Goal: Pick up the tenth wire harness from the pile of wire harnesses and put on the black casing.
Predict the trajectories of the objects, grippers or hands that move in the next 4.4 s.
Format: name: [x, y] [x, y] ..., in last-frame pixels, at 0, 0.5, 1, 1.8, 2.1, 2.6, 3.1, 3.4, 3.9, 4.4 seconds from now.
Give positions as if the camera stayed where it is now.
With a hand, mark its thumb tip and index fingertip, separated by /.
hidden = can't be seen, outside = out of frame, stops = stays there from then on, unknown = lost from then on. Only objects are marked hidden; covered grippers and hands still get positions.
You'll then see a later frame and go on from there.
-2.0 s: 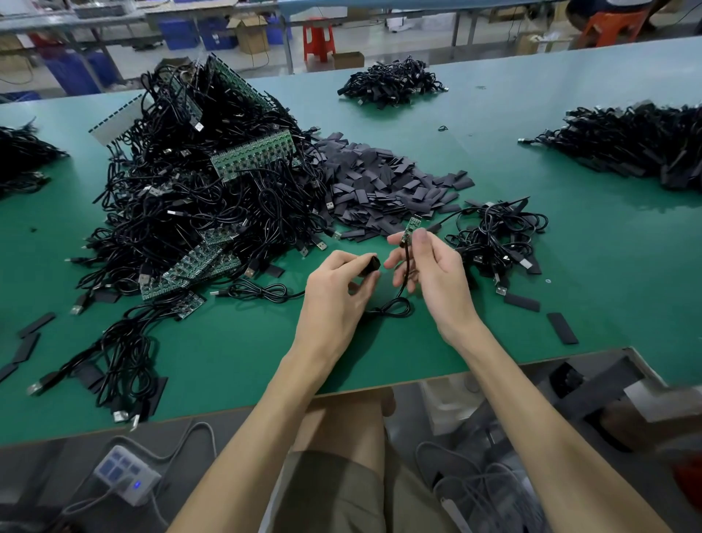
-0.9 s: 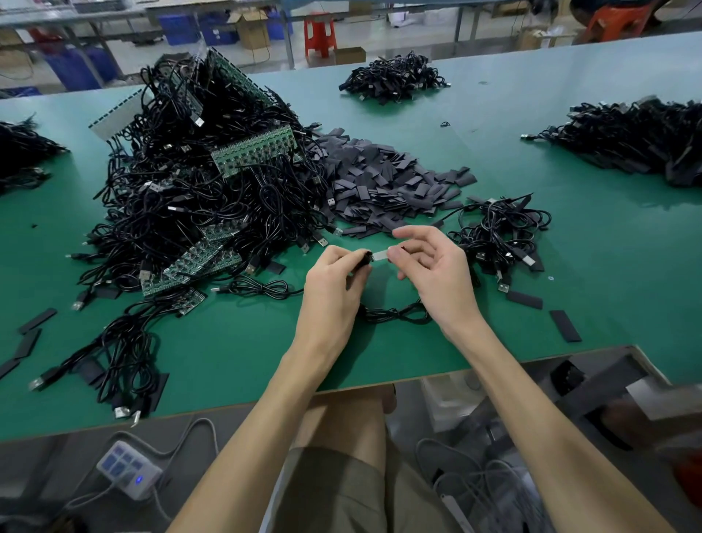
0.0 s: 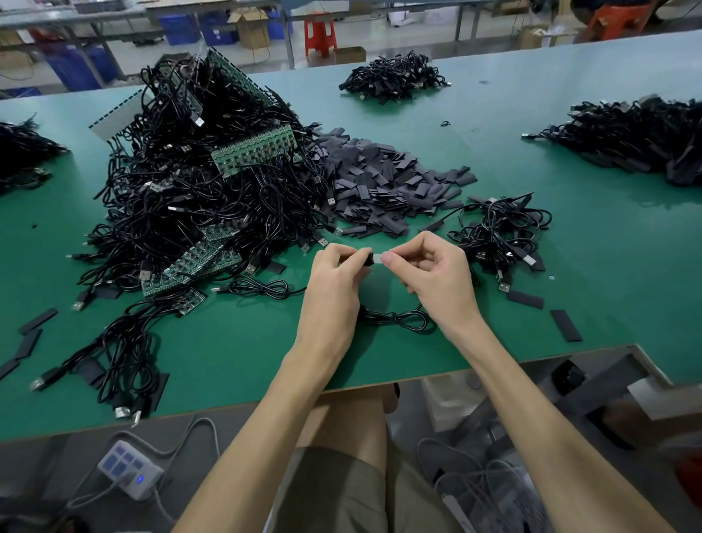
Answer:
left hand: [358, 267]/[371, 248] [361, 274]/[378, 254] [369, 263]/[375, 255] [359, 252]/[364, 272] [348, 248]/[358, 273] [354, 251]/[354, 280] [352, 250]/[355, 276] [350, 240]/[358, 276] [352, 240]/[357, 276] [348, 243]/[350, 271]
right hand: [384, 256]/[395, 262] [382, 261]/[389, 263] [387, 256]/[391, 261] [380, 257]/[387, 272] [379, 267]/[374, 266] [378, 267]/[376, 276] [374, 271]/[372, 274] stops

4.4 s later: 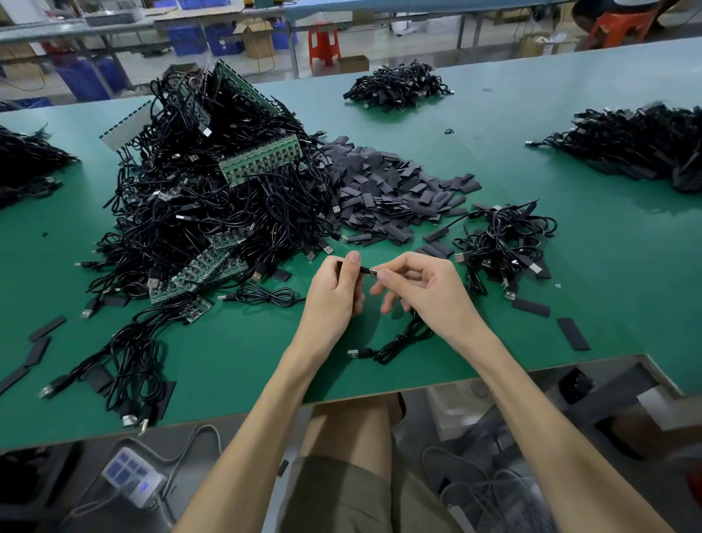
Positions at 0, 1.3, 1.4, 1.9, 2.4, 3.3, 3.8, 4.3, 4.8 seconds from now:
left hand: [354, 251]/[355, 278] [363, 255]/[360, 276] [361, 254]/[358, 278] [357, 255]/[358, 284] [369, 260]/[381, 263] [366, 276]/[373, 269] [370, 279]/[379, 271] [362, 269]/[368, 258] [369, 273]/[374, 263]
right hand: [379, 274]/[378, 277] [385, 272]/[386, 281] [384, 272]/[386, 282] [374, 284]/[378, 284] [378, 277]/[384, 282] [381, 277]/[384, 288] [380, 279]/[383, 291] [380, 277]/[375, 288] [383, 277]/[377, 292]

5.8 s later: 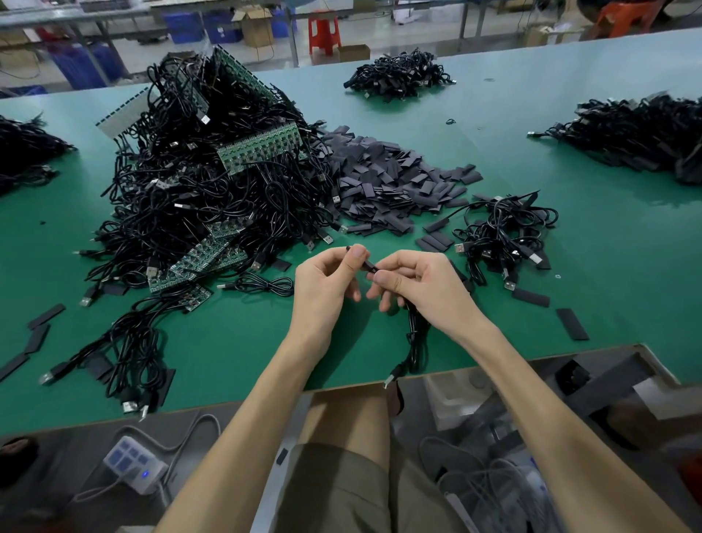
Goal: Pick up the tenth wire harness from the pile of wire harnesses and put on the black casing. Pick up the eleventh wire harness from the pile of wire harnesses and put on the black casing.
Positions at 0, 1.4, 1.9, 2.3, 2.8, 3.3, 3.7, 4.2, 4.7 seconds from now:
black USB wire harness with small circuit board: [417, 333] [401, 327] [399, 279] [449, 210] [497, 220] hidden hidden hidden hidden
flat black casing sleeve: [361, 259] [343, 253] [409, 204] hidden hidden hidden hidden hidden hidden
black USB wire harness with small circuit board: [265, 285] [265, 285] [265, 285] [265, 285] [265, 285] [276, 287] [386, 319] [436, 330] [435, 330]
left hand: [360, 248]/[365, 265] [329, 239]/[345, 237] [402, 290]/[399, 283] [463, 198]/[459, 209] [367, 241]/[371, 232] [360, 255]/[359, 257] [386, 238]/[380, 238] [409, 264]/[409, 265] [394, 264]/[386, 263]
right hand: [374, 275]/[374, 278] [370, 272]/[371, 285] [408, 240]/[402, 255] [396, 265]/[393, 284] [384, 258]/[382, 269] [396, 253]/[398, 238] [401, 236]/[377, 256] [429, 227]/[415, 259] [428, 228]/[411, 257]

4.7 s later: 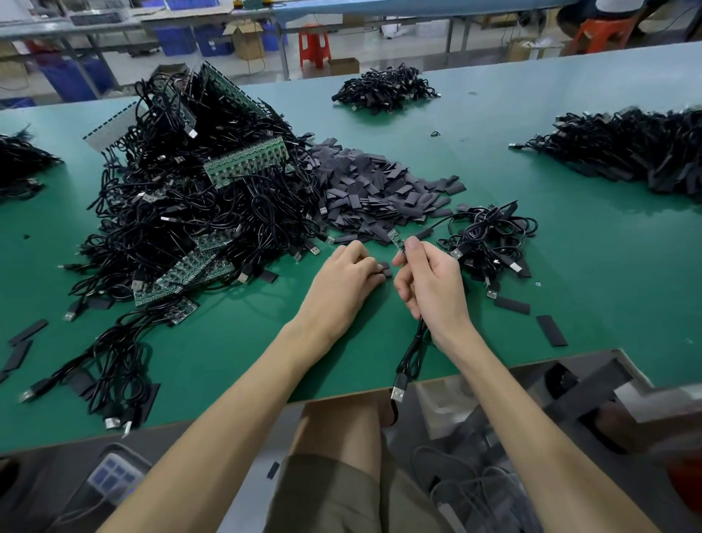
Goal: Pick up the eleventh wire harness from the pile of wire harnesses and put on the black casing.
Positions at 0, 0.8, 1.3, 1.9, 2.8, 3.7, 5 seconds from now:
black USB wire harness with small circuit board: [417, 341] [414, 350] [413, 352] [412, 351] [415, 358] [416, 363] [415, 364]
flat black casing sleeve: [383, 268] [368, 270] [374, 274] [362, 259] [359, 258] [361, 270] [362, 272]
left hand: [382, 274]/[374, 273] [362, 264]/[362, 276] [368, 273]/[377, 267] [361, 269]/[368, 256] [353, 267]/[357, 256] [350, 269]/[362, 260] [353, 273]/[362, 262]
right hand: [413, 238]/[397, 267] [378, 263]/[382, 269] [377, 264]/[381, 275] [379, 262]/[367, 275] [380, 256]/[389, 295] [371, 273]/[405, 295] [373, 268]/[399, 297]

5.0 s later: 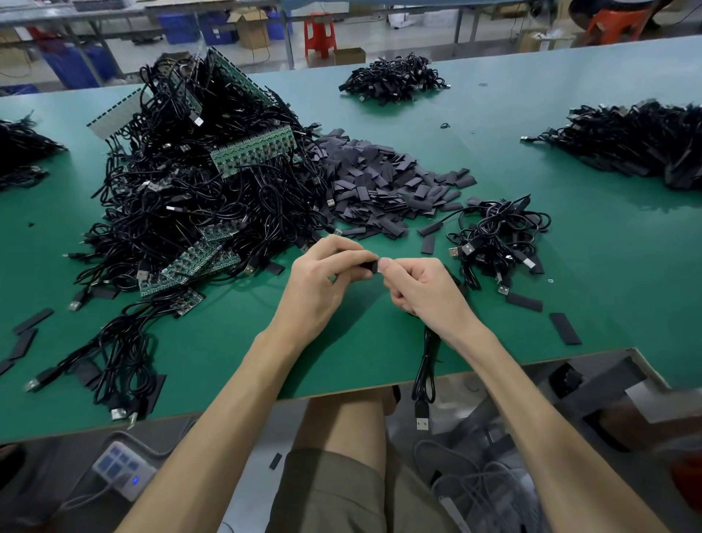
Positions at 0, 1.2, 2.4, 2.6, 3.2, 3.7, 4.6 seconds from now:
black USB wire harness with small circuit board: [427, 360] [419, 346] [419, 344] [419, 345] [417, 345] [416, 347] [397, 338]
flat black casing sleeve: [370, 265] [369, 265] [364, 263] [363, 265] [363, 264] [364, 265] [372, 233]
left hand: [360, 266]/[370, 255] [358, 269]/[373, 254] [364, 266]/[362, 253] [364, 267]/[363, 256] [363, 267]/[361, 253] [350, 256]/[352, 256] [375, 260]/[375, 293]
right hand: [381, 261]/[407, 291] [381, 259]/[378, 283] [384, 256]/[378, 282] [382, 258]/[375, 284] [377, 263]/[370, 281] [375, 268]/[371, 281] [388, 261]/[384, 275]

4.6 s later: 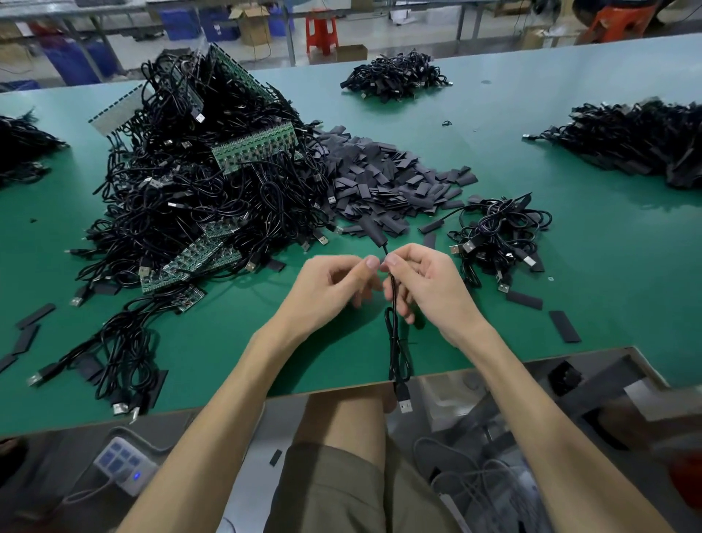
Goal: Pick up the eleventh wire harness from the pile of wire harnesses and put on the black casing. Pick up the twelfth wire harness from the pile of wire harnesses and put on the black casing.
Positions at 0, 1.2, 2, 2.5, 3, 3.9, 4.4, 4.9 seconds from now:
black USB wire harness with small circuit board: [397, 335] [482, 233] hidden hidden hidden hidden hidden hidden
circuit board strip with attached black cables: [254, 148] [254, 148] [254, 148] [323, 180] [397, 247] [394, 258] [397, 256] [404, 276]
black USB wire harness with small circuit board: hidden hidden hidden hidden hidden hidden [338, 290] [413, 293]
left hand: [375, 258]/[376, 291] [486, 244]/[480, 219] [257, 175]/[243, 124] [334, 205]/[322, 200] [401, 300]/[393, 279] [384, 288]/[379, 299] [377, 208]/[383, 210] [426, 206]/[422, 211]
right hand: [389, 259]/[385, 273] [399, 283]/[397, 275] [384, 260]/[380, 269] [391, 252]/[381, 268] [394, 245]/[408, 278] [388, 254]/[395, 277] [400, 231]/[414, 242] [442, 217]/[405, 240]

